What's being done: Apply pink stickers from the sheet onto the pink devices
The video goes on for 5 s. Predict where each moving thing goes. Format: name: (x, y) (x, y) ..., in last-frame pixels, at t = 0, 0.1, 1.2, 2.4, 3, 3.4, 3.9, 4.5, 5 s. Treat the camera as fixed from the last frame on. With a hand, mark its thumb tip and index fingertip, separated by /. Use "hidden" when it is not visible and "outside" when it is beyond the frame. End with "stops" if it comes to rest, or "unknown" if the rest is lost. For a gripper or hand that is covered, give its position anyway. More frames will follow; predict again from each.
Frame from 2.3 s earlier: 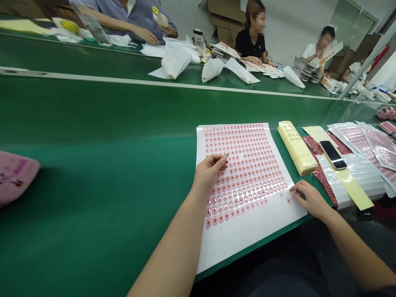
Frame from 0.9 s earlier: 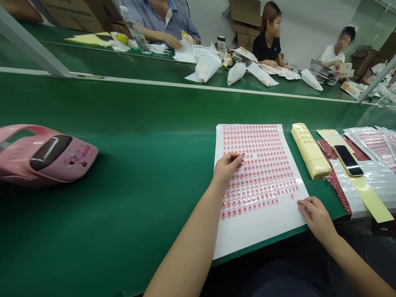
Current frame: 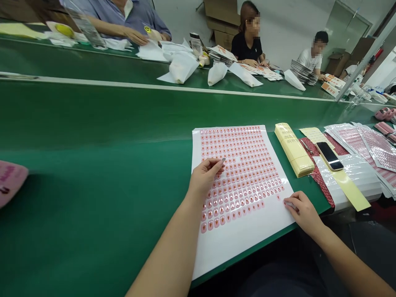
right hand: (288, 204)/(282, 202) (287, 203)/(282, 204) (268, 199)/(267, 202) (267, 199)/(266, 201) (268, 194)/(269, 192) (282, 198)/(277, 195) stops

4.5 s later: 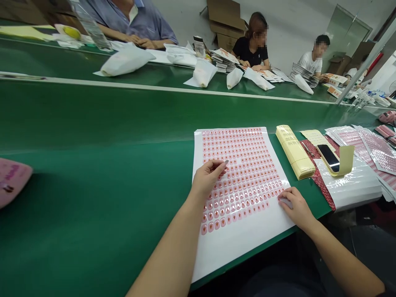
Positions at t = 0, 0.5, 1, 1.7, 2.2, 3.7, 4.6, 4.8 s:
right hand: (282, 200)/(277, 199) (282, 202)/(276, 200) (282, 200)/(277, 197) (280, 195)/(279, 199) (280, 195)/(278, 199) (274, 198)/(273, 204) stops

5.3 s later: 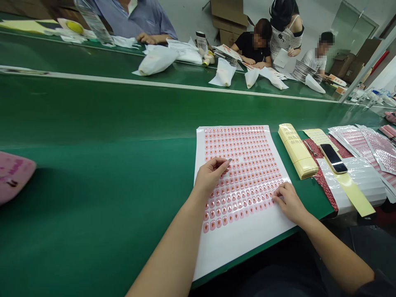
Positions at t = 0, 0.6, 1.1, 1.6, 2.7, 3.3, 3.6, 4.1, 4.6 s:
right hand: (275, 197)/(274, 200) (276, 193)/(273, 196) (280, 209)/(270, 202) (280, 211)/(271, 202) (278, 200)/(272, 202) (275, 198)/(274, 201) stops

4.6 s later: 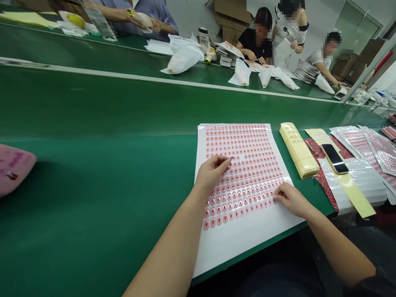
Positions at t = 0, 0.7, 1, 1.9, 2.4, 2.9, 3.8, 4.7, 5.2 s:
right hand: (276, 197)/(276, 201) (275, 197)/(275, 199) (275, 197)/(274, 200) (279, 208)/(268, 201) (278, 209)/(269, 200) (231, 246)/(232, 215) (273, 207)/(266, 197) (237, 211)/(226, 220) (247, 207)/(234, 218)

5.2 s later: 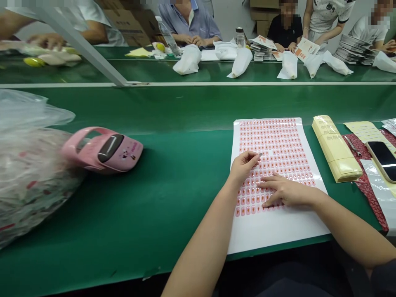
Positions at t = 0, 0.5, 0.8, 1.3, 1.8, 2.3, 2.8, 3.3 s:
small pink sticker: (260, 154) (260, 154) (260, 154) (260, 154) (259, 154) (260, 153) (260, 153) (273, 167)
left hand: (262, 155)/(258, 158) (262, 155)/(258, 157) (262, 155)/(258, 157) (262, 155)/(258, 157) (262, 155)/(258, 157) (262, 155)/(257, 157) (262, 156)/(257, 158) (275, 169)/(272, 170)
right hand: (274, 200)/(262, 208) (282, 197)/(270, 206) (283, 196)/(273, 206) (289, 195)/(278, 206) (284, 199)/(269, 189) (289, 202)/(270, 178) (294, 201)/(270, 177) (273, 170)/(271, 162)

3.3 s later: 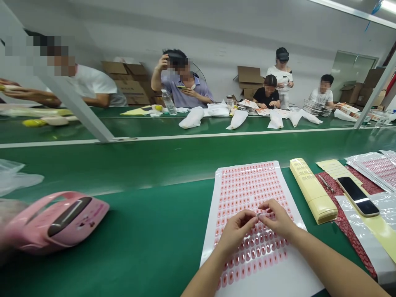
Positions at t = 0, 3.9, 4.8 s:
right hand: (258, 219)/(256, 210) (305, 166)/(306, 164) (306, 168)/(307, 165)

